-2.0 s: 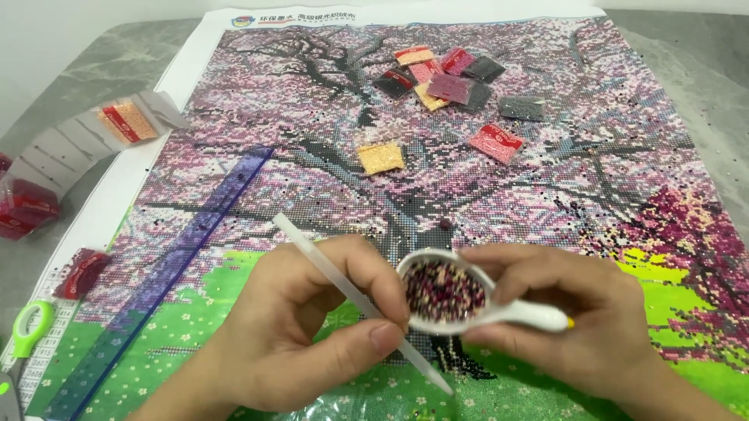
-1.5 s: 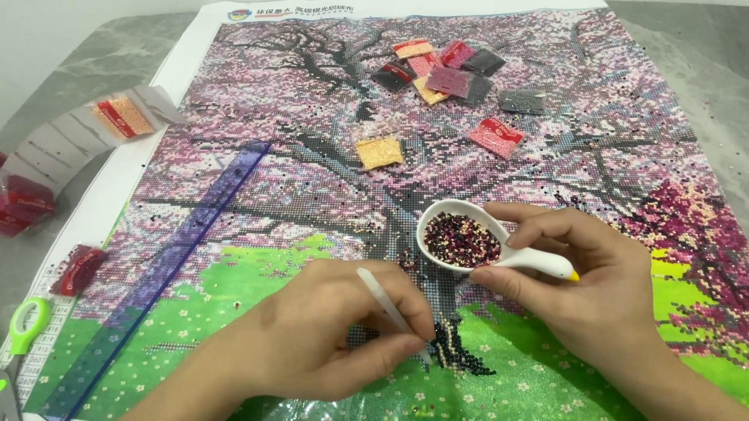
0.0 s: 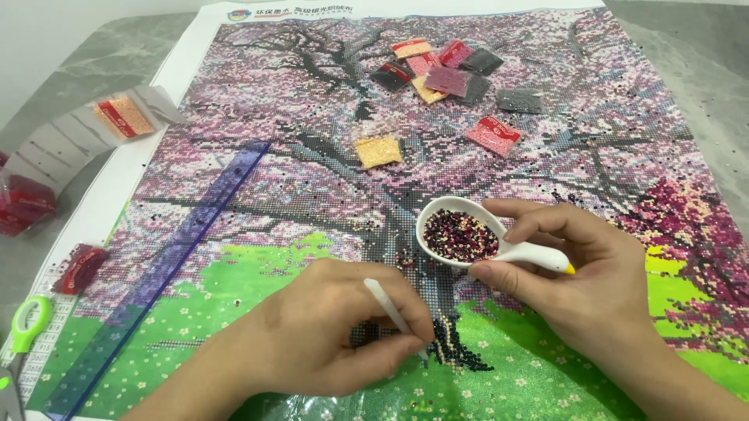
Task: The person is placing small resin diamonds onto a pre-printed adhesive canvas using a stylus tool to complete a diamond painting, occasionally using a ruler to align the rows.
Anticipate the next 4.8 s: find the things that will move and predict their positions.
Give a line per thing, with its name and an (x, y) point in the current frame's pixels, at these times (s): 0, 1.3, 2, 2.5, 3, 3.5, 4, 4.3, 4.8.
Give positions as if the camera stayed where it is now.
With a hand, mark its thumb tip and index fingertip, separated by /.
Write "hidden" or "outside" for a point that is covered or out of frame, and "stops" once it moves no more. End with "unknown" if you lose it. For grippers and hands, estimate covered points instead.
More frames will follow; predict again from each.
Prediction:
white translucent stylus pen: (396, 318) (284, 315) stops
white ceramic scoop dish of diamonds: (473, 237) (502, 191) (500, 197) stops
blue transparent ruler: (161, 278) (163, 214) (318, 276) outside (421, 395) (429, 398) (428, 396) (421, 395) (439, 381)
left hand: (417, 338)/(426, 339) (243, 220)/(222, 193) (318, 270)/(325, 255) (481, 419)/(484, 392) (422, 385)/(422, 347) (425, 380)/(419, 330) (391, 378)/(394, 310) (349, 379)/(372, 288) (419, 363)/(444, 301)
right hand: (480, 272)/(507, 242) (525, 208)/(534, 193) (634, 172)/(598, 156) (562, 391)/(559, 382) (572, 375)/(574, 359) (488, 360)/(511, 360) (488, 357)/(521, 355) (488, 356)/(523, 357) (488, 354)/(514, 352)

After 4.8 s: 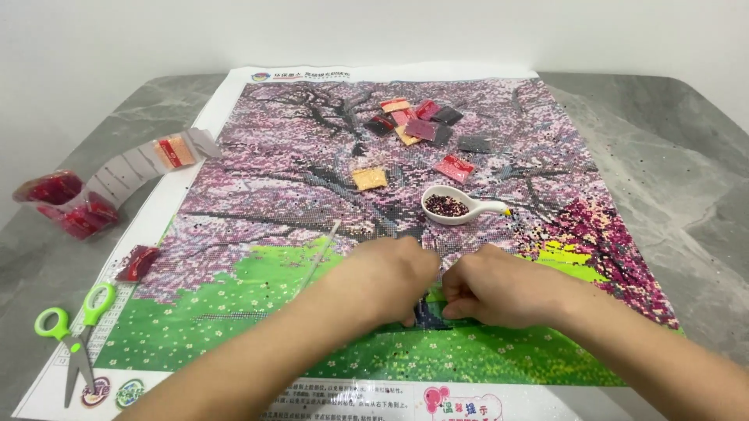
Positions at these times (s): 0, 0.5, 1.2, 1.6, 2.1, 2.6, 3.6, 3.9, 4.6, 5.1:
white translucent stylus pen: (317, 261) (317, 261) (317, 261) (317, 261) (317, 261) (317, 261) (313, 232) (333, 192) (373, 182) (386, 198)
white ceramic scoop dish of diamonds: (453, 207) (453, 207) (453, 207) (453, 207) (453, 207) (453, 207) (454, 204) (458, 209) (439, 270) (441, 277)
blue transparent ruler: (410, 318) (414, 320) (416, 315) (412, 317) (418, 317) (295, 170) (260, 212) stops
left hand: (398, 321)/(416, 280) (397, 305)/(417, 288) (394, 322)/(408, 286) (391, 322)/(405, 286) (400, 363)/(407, 309) (269, 215)/(262, 207) (303, 237)/(323, 241) (342, 219)/(341, 233) (350, 209)/(338, 204) (370, 222)/(353, 219)
right hand: (449, 317)/(465, 312) (451, 319)/(465, 315) (521, 306)/(487, 292) (520, 325)/(494, 304) (526, 327)/(496, 293) (498, 198)/(520, 156) (479, 209)/(477, 201) (493, 216)/(485, 209) (482, 271)/(483, 254) (484, 294)/(489, 269)

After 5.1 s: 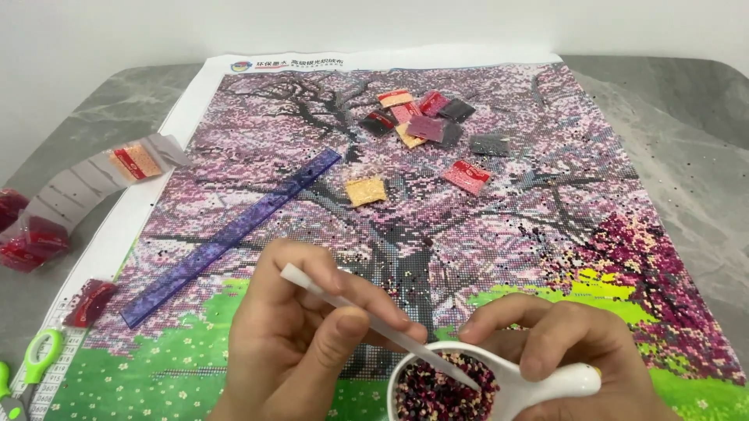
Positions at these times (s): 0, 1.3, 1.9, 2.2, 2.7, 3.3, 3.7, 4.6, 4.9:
white translucent stylus pen: (380, 327) (395, 337) (401, 343) (402, 339) (362, 324) (386, 298) (396, 325) (385, 317) (396, 312)
white ceramic scoop dish of diamonds: (465, 388) (465, 397) (464, 399) (465, 394) (467, 318) (479, 270) (474, 275) stops
left hand: (358, 308)/(335, 294) (375, 329)/(352, 304) (384, 330)/(359, 308) (377, 317)/(358, 300) (331, 278)/(351, 278) (394, 308)/(398, 307) (408, 342)/(406, 339) (401, 337)/(399, 333) (407, 344)/(398, 342)
right hand: (528, 411)/(534, 369) outside/(534, 385) outside/(533, 385) outside/(531, 378) (499, 333)/(512, 309) (512, 291)/(522, 265) (508, 293)/(517, 268) stops

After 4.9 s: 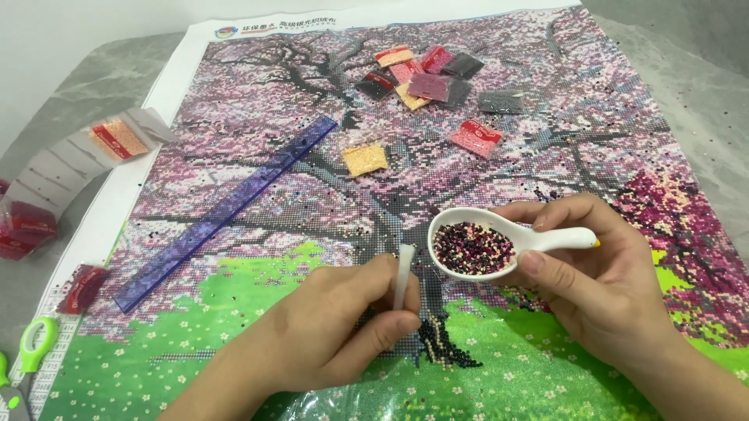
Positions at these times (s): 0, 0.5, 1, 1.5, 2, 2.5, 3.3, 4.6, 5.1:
white translucent stylus pen: (401, 287) (418, 302) (416, 307) (286, 259) (377, 317) (383, 325) (384, 324) (390, 327) (382, 318)
white ceramic scoop dish of diamonds: (487, 244) (490, 243) (490, 243) (470, 292) (457, 374) (457, 379) stops
left hand: (413, 321)/(404, 319) (410, 308)/(413, 310) (409, 315)/(411, 316) (329, 274)/(372, 271) (420, 354)/(395, 324) (412, 350)/(394, 328) (427, 351)/(408, 332) (438, 362)/(416, 337) (419, 346)/(395, 314)
right hand: (527, 265)/(536, 234) (530, 264)/(540, 232) (529, 264)/(539, 232) (508, 314)/(521, 279) (507, 413)/(519, 367) (512, 420)/(521, 376) outside/(516, 377) stops

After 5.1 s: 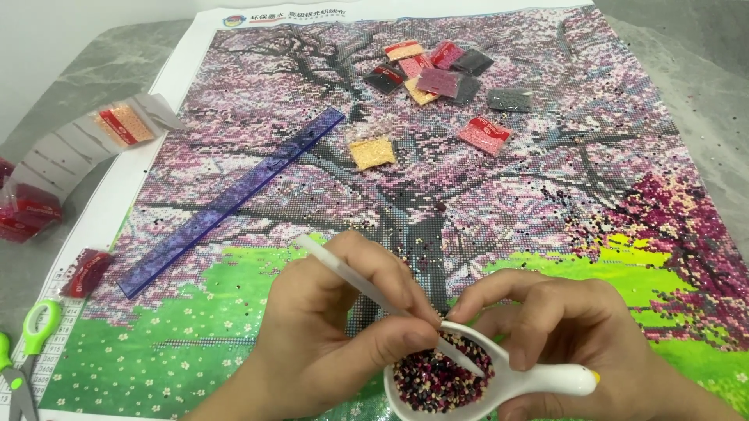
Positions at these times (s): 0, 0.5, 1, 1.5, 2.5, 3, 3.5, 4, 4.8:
white translucent stylus pen: (391, 306) (380, 300) (367, 302) (375, 306) (398, 308) (356, 267) (385, 271) (399, 291) (393, 290)
white ceramic scoop dish of diamonds: (461, 372) (462, 370) (462, 351) (466, 362) (474, 376) (470, 333) (483, 249) (479, 254) (479, 255)
left hand: (427, 335)/(403, 303) (405, 313)/(382, 287) (398, 323)/(379, 294) (420, 327)/(405, 313) (433, 312)/(422, 301) (372, 249)/(375, 257) (412, 287)/(400, 279) (421, 313)/(410, 299) (419, 314)/(401, 298)
right hand: (511, 415)/(518, 367) (509, 414)/(523, 365) (501, 390)/(521, 353) (515, 393)/(525, 347) (531, 407)/(535, 361) (510, 359)/(523, 321) (519, 276)/(534, 247) (515, 281)/(530, 252) (514, 284)/(531, 253)

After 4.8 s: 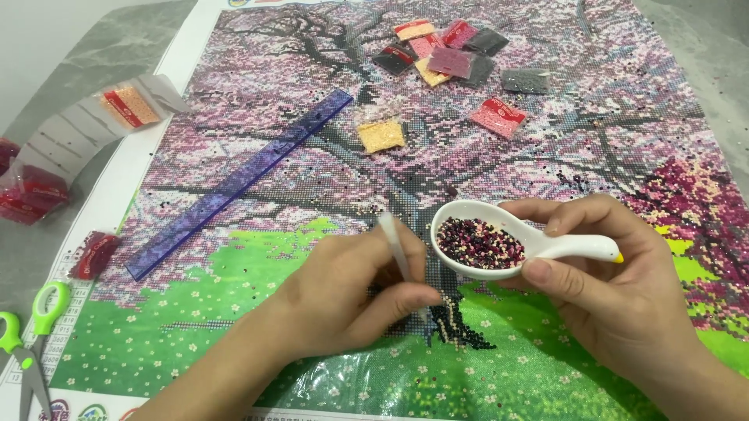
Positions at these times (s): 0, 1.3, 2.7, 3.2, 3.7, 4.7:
white translucent stylus pen: (406, 274) hidden (286, 217) stops
white ceramic scoop dish of diamonds: (494, 241) (516, 203) (524, 194) stops
blue transparent ruler: (240, 184) (240, 184) (255, 117) (456, 295) (456, 331) (447, 320)
left hand: (432, 299)/(413, 284) (335, 210)/(314, 207) (220, 174)/(216, 154) (422, 334)/(428, 308) (411, 338)/(398, 314) (429, 335)/(438, 280)
right hand: (531, 270)/(550, 239) (531, 226)/(543, 201) (607, 202)/(649, 171) (563, 229)/(558, 200) (566, 333)/(591, 291) (469, 335)/(501, 330)

